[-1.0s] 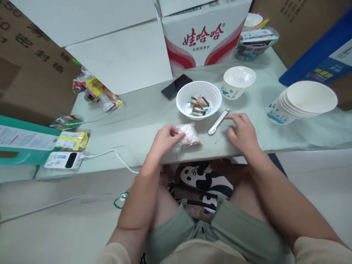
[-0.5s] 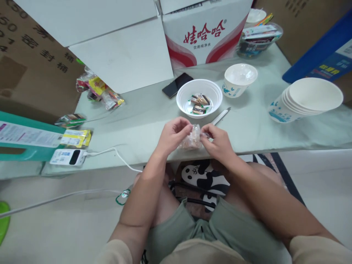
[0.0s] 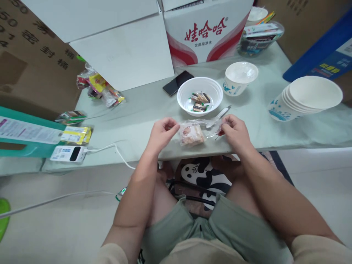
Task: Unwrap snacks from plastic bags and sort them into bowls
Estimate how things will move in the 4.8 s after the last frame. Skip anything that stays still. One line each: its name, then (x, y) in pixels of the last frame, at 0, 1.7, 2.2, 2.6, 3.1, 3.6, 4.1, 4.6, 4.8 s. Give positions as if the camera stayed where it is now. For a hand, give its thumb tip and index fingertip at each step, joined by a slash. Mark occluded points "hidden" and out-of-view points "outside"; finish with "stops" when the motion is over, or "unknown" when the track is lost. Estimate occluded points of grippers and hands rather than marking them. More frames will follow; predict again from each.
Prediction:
small clear plastic wrap: (198, 133) (192, 129) (192, 128) (193, 130) (187, 131) (184, 131) (189, 133) (172, 133) (172, 128)
pale pink biscuit packets: (191, 134) (192, 127) (192, 127) (192, 127) (192, 127) (192, 127) (185, 133) (179, 131) (186, 133)
left hand: (181, 126)/(177, 129) (178, 127)/(176, 123) (179, 126)/(178, 123) (178, 126)/(175, 125) (177, 122)/(174, 123) (173, 135)/(175, 131) (159, 130)/(157, 130) (172, 121)/(172, 125) (166, 115)/(165, 120)

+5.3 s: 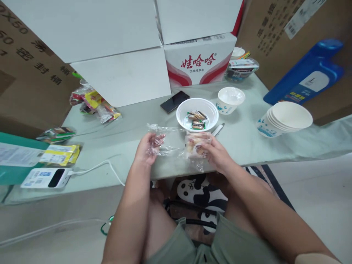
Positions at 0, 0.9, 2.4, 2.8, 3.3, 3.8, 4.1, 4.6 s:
small clear plastic wrap: (175, 144) (172, 149) (197, 154) (192, 150) (197, 150) (199, 150) (198, 150) (191, 153)
pale pink biscuit packets: (197, 145) (196, 114) stops
left hand: (157, 135)/(159, 135) (155, 133)/(160, 132) (175, 138)/(173, 140) (160, 127)/(158, 137) (169, 140)/(170, 136) (165, 142)/(163, 142) (167, 134)/(165, 139) (169, 145)/(168, 131)
right hand: (199, 143)/(198, 136) (213, 170)/(203, 140) (223, 141)/(221, 140) (222, 142)/(219, 142) (227, 136)/(224, 136) (233, 142)/(237, 142) (233, 136)/(233, 142) (230, 139)/(233, 133)

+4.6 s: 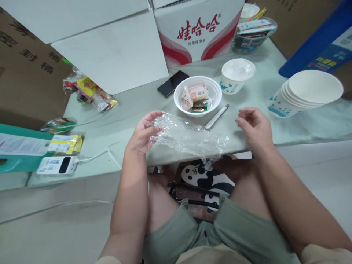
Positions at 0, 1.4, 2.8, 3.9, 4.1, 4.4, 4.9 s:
small clear plastic wrap: (188, 138) (205, 148) (223, 123) (228, 120) (226, 121) (255, 81) hidden
left hand: (163, 130)/(163, 115) (182, 132)/(187, 136) (217, 122)/(214, 120) (228, 119)/(228, 111) (227, 124)/(228, 119) (209, 105)/(209, 97) (173, 94)/(173, 96)
right hand: (232, 121)/(236, 114) (217, 129)/(210, 135) (232, 113)/(233, 112) (228, 122)/(222, 122) (231, 123)/(225, 124) (253, 82)/(261, 77) (224, 80)/(229, 80)

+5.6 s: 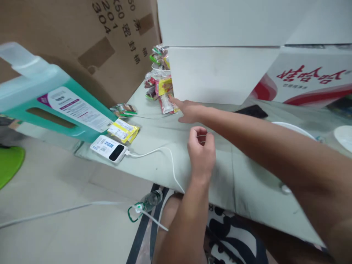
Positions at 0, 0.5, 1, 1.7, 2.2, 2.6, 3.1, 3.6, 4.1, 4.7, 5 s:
white utility knife: (303, 178) (303, 178) (303, 178) (303, 178) (303, 178) (303, 178) (310, 181) (339, 211) (295, 213) (345, 210) outside
large clear plastic wrap: (168, 104) (176, 113) (247, 160) (264, 185) (256, 184) (252, 185) (252, 181) (255, 181) (253, 179) (248, 177) (249, 177)
bunch of colorful snack bars: (168, 104) (176, 113) (248, 165) (266, 186) (257, 185) (254, 185) (254, 182) (258, 183) (256, 180) (252, 179) (255, 181)
left hand: (207, 133)/(206, 133) (187, 131)/(185, 133) (271, 165)/(256, 155) (284, 178)/(279, 176) (265, 166)/(261, 163) (268, 178)/(268, 174) (264, 194)/(263, 179) (263, 189)/(258, 182) (264, 189)/(255, 182) (253, 174)/(248, 155) (244, 152)/(242, 156)
right hand: (180, 123)/(169, 103) (180, 130)/(173, 122) (249, 200)/(255, 182) (269, 223)/(261, 204) (265, 216)/(251, 207) (259, 203)/(260, 200) (301, 186)/(293, 180) (330, 213)/(332, 208) (286, 209)/(280, 199) (334, 214)/(330, 206) (288, 209)/(281, 189)

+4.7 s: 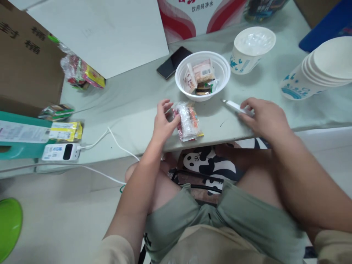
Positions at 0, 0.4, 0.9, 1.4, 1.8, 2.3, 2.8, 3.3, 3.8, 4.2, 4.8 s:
large clear plastic wrap: (187, 121) (184, 121) (177, 116) (176, 118) (170, 128) (154, 128) (119, 136) (136, 120) (148, 108) (148, 102) (191, 129)
bunch of colorful snack bars: (187, 121) (184, 121) (179, 117) (179, 118) (176, 118) (181, 120) (167, 124) (192, 112) (207, 54) (203, 73) (203, 73)
left hand: (182, 116)/(172, 102) (168, 101)/(167, 105) (148, 95)/(136, 96) unknown
right hand: (240, 117)/(239, 113) (200, 128)/(195, 117) (207, 127)/(200, 132) (189, 126)/(189, 125) (175, 131)/(173, 131) (173, 119)/(183, 101) (166, 124)/(161, 121) (188, 122)/(186, 105) (195, 72)/(209, 17) (215, 72)/(212, 61) (235, 102)/(225, 107)

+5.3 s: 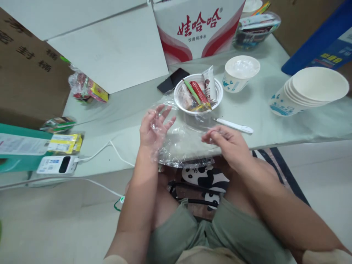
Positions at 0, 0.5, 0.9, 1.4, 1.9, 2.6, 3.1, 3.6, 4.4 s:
large clear plastic wrap: (184, 136) (192, 135) (196, 142) (202, 137) (204, 134) (192, 158) (206, 142) (200, 149) (206, 138)
left hand: (156, 110)/(156, 117) (158, 109)/(159, 115) (175, 122)/(175, 121) (165, 122)/(162, 120) (177, 129)/(174, 119) (173, 145)/(184, 127) (194, 138)/(191, 125) (188, 129)/(186, 133) (199, 135)/(196, 132)
right hand: (208, 128)/(206, 134) (216, 130)/(217, 130) (227, 130)/(226, 128) (243, 118)/(243, 118) (236, 132)/(238, 132) (197, 156)/(192, 137) (215, 134)/(219, 135) (221, 131)/(216, 134) (211, 134)/(216, 129)

